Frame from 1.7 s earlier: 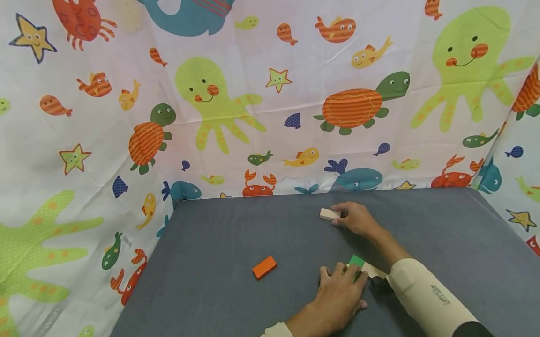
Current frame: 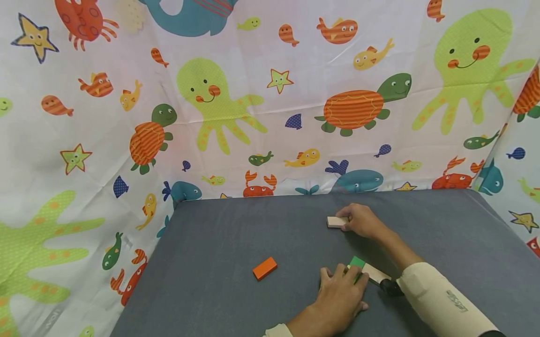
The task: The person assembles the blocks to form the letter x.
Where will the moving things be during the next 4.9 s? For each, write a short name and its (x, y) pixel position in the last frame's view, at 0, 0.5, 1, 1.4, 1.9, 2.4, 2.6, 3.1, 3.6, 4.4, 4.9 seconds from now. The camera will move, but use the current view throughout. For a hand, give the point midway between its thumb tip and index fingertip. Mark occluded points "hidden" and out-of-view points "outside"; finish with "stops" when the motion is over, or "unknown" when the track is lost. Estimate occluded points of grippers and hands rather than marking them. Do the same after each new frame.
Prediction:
plain wooden block: (337, 222) (341, 223) (346, 226) (351, 229) (357, 233) (361, 238) (362, 239) (365, 242) (367, 244) (369, 247) (368, 248)
right hand: (340, 222) (344, 223) (349, 226) (354, 229) (359, 233) (362, 237) (363, 238) (365, 239) (367, 241) (368, 247) (368, 247)

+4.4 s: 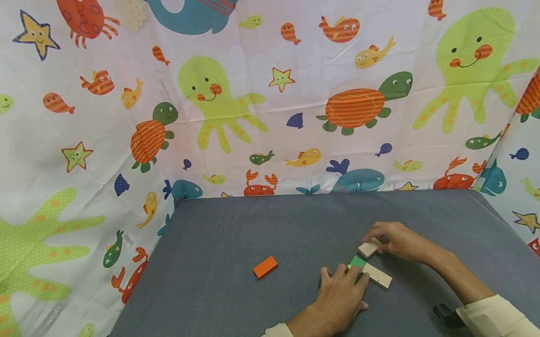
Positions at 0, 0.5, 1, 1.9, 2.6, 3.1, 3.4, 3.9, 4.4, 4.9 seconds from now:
left hand: (370, 288) (371, 288) (371, 289) (371, 288) (371, 288) (371, 289) (372, 289) (362, 279) (324, 254) (292, 252)
right hand: (369, 246) (369, 247) (367, 248) (366, 248) (365, 248) (367, 247) (367, 245) (367, 247) (367, 253) (365, 259)

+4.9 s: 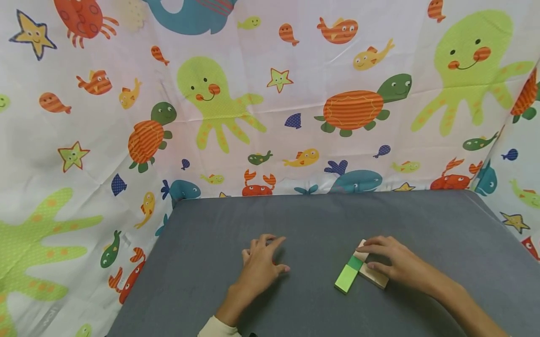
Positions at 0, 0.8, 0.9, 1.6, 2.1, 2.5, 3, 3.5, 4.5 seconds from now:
orange block: (264, 267) (264, 266) (264, 267) (264, 267) (263, 266) (264, 265) (264, 264) (267, 261) (284, 249)
left hand: (290, 251) (273, 263) (271, 264) (269, 266) (270, 265) (269, 266) (269, 265) (272, 260) (288, 249)
right hand: (362, 258) (359, 265) (359, 266) stops

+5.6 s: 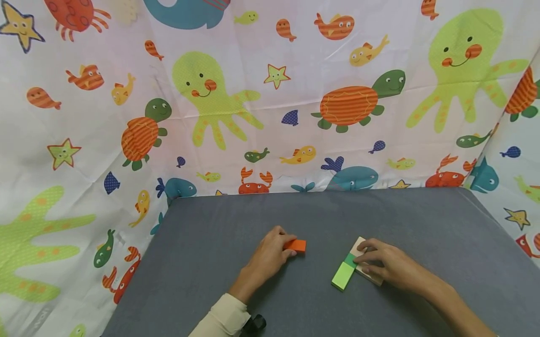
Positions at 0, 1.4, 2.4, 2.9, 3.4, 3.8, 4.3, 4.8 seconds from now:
orange block: (295, 245) (310, 243) (319, 245) (322, 245) (327, 245) (331, 246) (334, 249) (336, 250)
left hand: (298, 244) (312, 242) (320, 244) (323, 244) (328, 243) (331, 244) (335, 246) (337, 247)

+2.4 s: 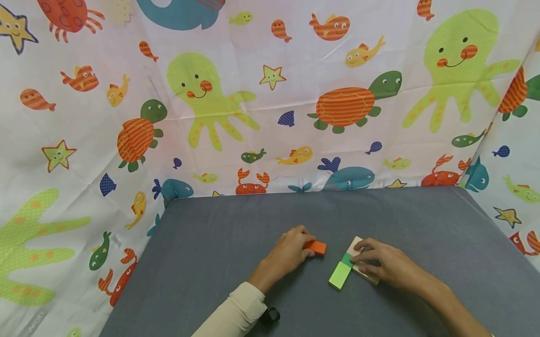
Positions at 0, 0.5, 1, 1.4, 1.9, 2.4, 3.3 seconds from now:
orange block: (316, 246) (318, 247) (323, 246) (327, 247) (330, 250) (333, 251) (334, 252)
left hand: (317, 245) (319, 245) (324, 244) (328, 245) (331, 247) stops

